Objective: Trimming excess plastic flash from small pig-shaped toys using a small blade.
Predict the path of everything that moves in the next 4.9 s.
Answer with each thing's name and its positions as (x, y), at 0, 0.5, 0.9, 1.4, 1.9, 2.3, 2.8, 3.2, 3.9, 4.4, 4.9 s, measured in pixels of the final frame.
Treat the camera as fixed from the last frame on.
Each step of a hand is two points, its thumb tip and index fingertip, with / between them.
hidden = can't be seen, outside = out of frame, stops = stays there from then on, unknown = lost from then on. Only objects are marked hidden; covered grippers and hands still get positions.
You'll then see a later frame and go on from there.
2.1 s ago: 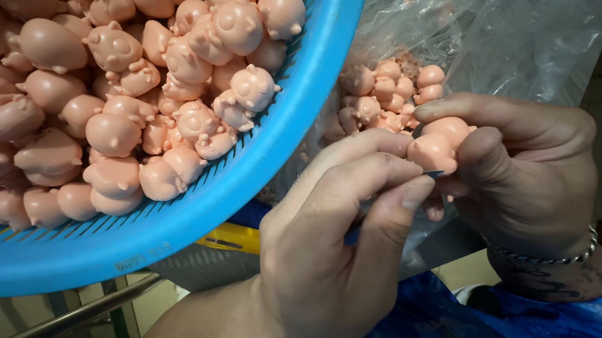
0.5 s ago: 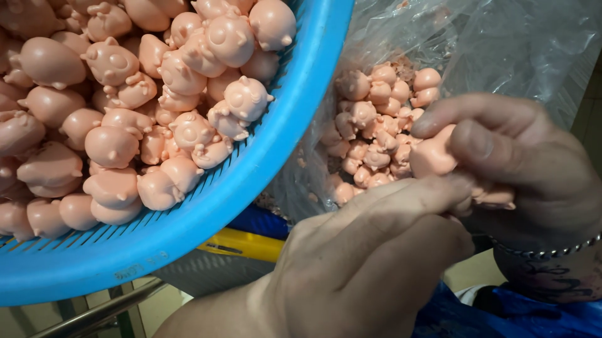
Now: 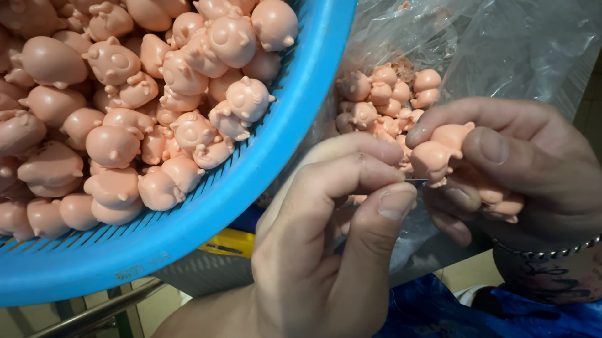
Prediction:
slim metal craft knife: (412, 182) (394, 204) (363, 214) (381, 192) (410, 183) (409, 180) (410, 185) (407, 178) (413, 179) (408, 175) (411, 179)
pink plastic pig toy: (440, 152) (438, 164) (442, 185) (457, 151) (450, 157) (442, 161) (438, 155) (436, 155) (428, 158) (435, 160) (437, 161)
pink plastic pig toy: (499, 203) (495, 210) (502, 221) (503, 188) (466, 202) (451, 205) (447, 202) (446, 201) (452, 201) (459, 201) (458, 203)
left hand: (402, 195)/(390, 176) (438, 211)/(418, 173) (427, 205)/(409, 170) (412, 207)/(399, 174) (392, 204)/(395, 181) (389, 200)/(390, 181) (393, 203)/(396, 189) (390, 196)/(390, 179) (395, 197)/(394, 194) (389, 193)/(385, 181) (393, 193)/(392, 185)
right hand: (479, 140)/(421, 136) (467, 154)/(418, 149) (475, 172)/(417, 177) (501, 126)/(425, 131) (500, 137)/(423, 137) (483, 155)/(423, 137) (476, 148)/(418, 135) (473, 146)/(416, 134) (454, 142)/(406, 150) (467, 142)/(413, 148) (471, 142)/(413, 146)

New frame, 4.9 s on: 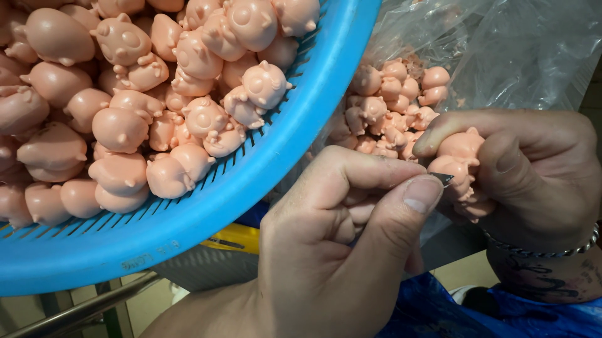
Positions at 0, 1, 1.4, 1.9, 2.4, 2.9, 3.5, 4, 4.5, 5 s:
slim metal craft knife: (439, 179) (431, 171) (441, 181) (432, 172) (449, 174) (405, 252) (393, 236) (403, 246) (461, 216) (482, 204)
pink plastic pig toy: (456, 161) (480, 158) (475, 130) (456, 127) (459, 139) (477, 158) (447, 142) (464, 159) (504, 151) (487, 161)
pink plastic pig toy: (477, 206) (503, 204) (489, 194) (487, 194) (502, 212) (507, 177) (502, 147) (512, 158) (527, 216) (508, 219)
left hand: (420, 194)/(417, 185) (414, 192)/(409, 166) (436, 198)/(432, 179) (425, 200)/(430, 158) (435, 206)/(429, 164) (432, 196)/(456, 153) (385, 155)/(416, 117) (418, 179)/(440, 144) (474, 226)/(455, 192) (481, 205)/(481, 194)
right hand: (498, 143)/(428, 145) (534, 143)/(449, 137) (520, 148)/(469, 83) (508, 141)/(451, 80) (500, 158)/(449, 104) (571, 75)/(447, 105) (539, 106)/(452, 82) (502, 186)/(454, 118) (542, 150)/(472, 91) (530, 153)/(466, 116)

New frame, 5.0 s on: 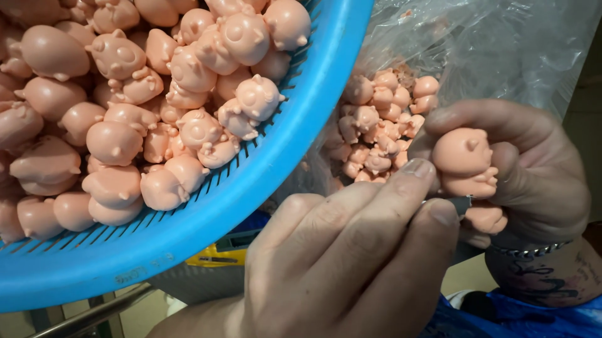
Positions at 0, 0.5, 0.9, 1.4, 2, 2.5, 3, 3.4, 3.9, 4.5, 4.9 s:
slim metal craft knife: (453, 205) (450, 204) (450, 200) (443, 195) (438, 191) (433, 189) (429, 182) (428, 176) (431, 186) (425, 188) (416, 176)
pink plastic pig toy: (465, 164) (461, 167) (458, 168) (454, 169) (448, 167) (443, 165) (437, 163) (440, 162) (438, 169) (434, 169) (432, 173)
pink plastic pig toy: (485, 219) (483, 222) (481, 222) (479, 223) (476, 221) (473, 219) (471, 217) (475, 216) (472, 220) (469, 221) (467, 223)
left hand: (453, 205)/(452, 195) (448, 199)/(446, 189) (440, 199)/(445, 186) (433, 203)/(440, 183) (431, 209)/(428, 189) (424, 208)/(426, 187) (418, 201)/(426, 178) (412, 194)/(418, 175) (414, 201)/(421, 179) (418, 206)/(417, 184) (395, 189)/(405, 166)
right hand: (502, 155)/(445, 122) (493, 157)/(439, 129) (491, 157)/(433, 134) (487, 161)/(424, 140) (477, 158)/(420, 136) (478, 157)/(418, 136) (469, 152)/(410, 133) (474, 151)/(417, 130) (474, 156)/(412, 138) (468, 156)/(412, 137) (459, 163)/(409, 143)

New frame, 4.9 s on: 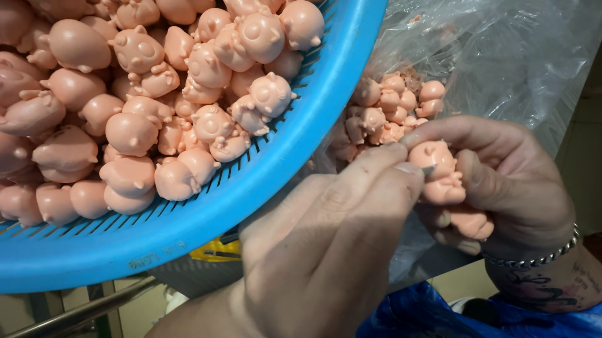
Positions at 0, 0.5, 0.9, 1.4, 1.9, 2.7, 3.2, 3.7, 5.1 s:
slim metal craft knife: (425, 172) (443, 198) (439, 194) (415, 206) (423, 187) (443, 213) (444, 214) (428, 227) (437, 206)
pink plastic pig toy: (437, 172) (449, 167) (443, 170) (454, 157) (442, 169) (449, 175) (449, 175) (453, 175) (458, 169)
pink plastic pig toy: (471, 223) (472, 221) (465, 221) (477, 218) (474, 233) (453, 239) (457, 239) hidden (477, 236)
left hand: (403, 184)/(415, 162) (426, 204)/(430, 189) (431, 201)/(429, 180) (434, 196)/(434, 190) (402, 210)/(424, 188) (452, 202)/(436, 183) (451, 193)/(440, 183) (432, 200)/(425, 208) (420, 221)/(429, 211)
right hand: (465, 162)/(414, 142) (479, 167)/(430, 118) (475, 165)/(433, 130) (484, 152)/(439, 113) (462, 184)/(451, 121) (455, 188)/(447, 146) (452, 194)/(451, 145) (460, 195)/(459, 142) (479, 204)/(455, 154)

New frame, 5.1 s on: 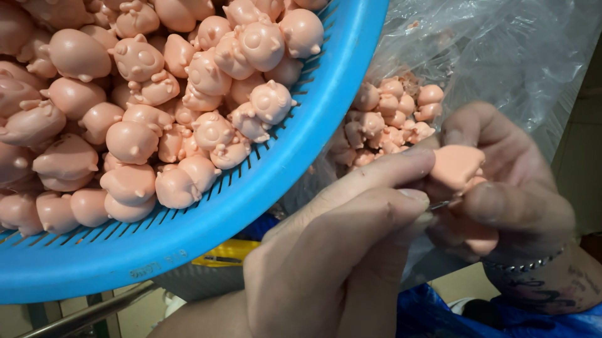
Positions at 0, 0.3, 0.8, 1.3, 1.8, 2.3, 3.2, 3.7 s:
slim metal craft knife: (437, 205) (436, 201) (428, 196) (444, 214) (435, 203) (437, 204) (437, 208) (439, 217)
pink plastic pig toy: (456, 169) (464, 176) (450, 186) (460, 185) (453, 186) (451, 185) (450, 168) (451, 171)
pink plastic pig toy: (476, 235) (455, 238) (438, 234) (436, 238) (434, 243) (433, 242) (442, 238) (445, 245)
left hand: (422, 219)/(430, 209) (412, 220)/(424, 208) (420, 215)/(419, 199) (440, 223)/(434, 204) (423, 219)/(426, 195) (437, 220)/(436, 184) (429, 228)/(432, 220) (429, 243)/(436, 229)
right hand: (477, 203)/(453, 155) (469, 201)/(462, 142) (443, 210)/(448, 156) (443, 219)/(452, 159) (442, 214)/(447, 160) (438, 215)/(440, 159) (438, 193)/(424, 135) (442, 193)/(418, 142)

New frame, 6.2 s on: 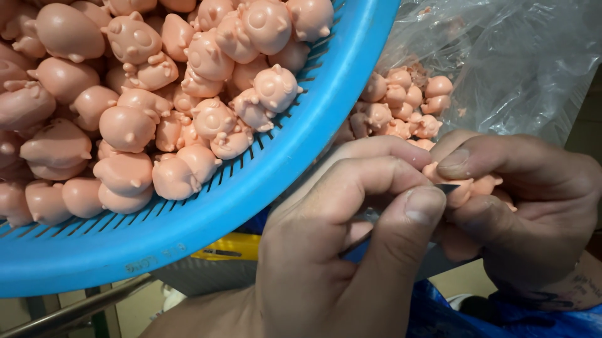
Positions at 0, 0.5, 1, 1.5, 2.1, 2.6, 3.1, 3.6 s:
slim metal craft knife: hidden hidden (404, 232) (395, 229) (397, 233) (396, 232) (370, 258) (493, 244)
pink plastic pig toy: (461, 187) (459, 188) (460, 189) (461, 195) (462, 195) (460, 194) (468, 181) (504, 154)
pink plastic pig toy: (461, 242) (457, 243) (458, 246) (459, 246) (460, 246) (458, 245) (473, 236) (541, 178)
right hand: (467, 208)/(453, 174) (466, 209)/(450, 175) (477, 212)/(447, 179) (481, 210)/(449, 181) (495, 214)/(451, 175) (495, 210)/(447, 172) (521, 189)/(458, 146) (555, 128)/(477, 105)

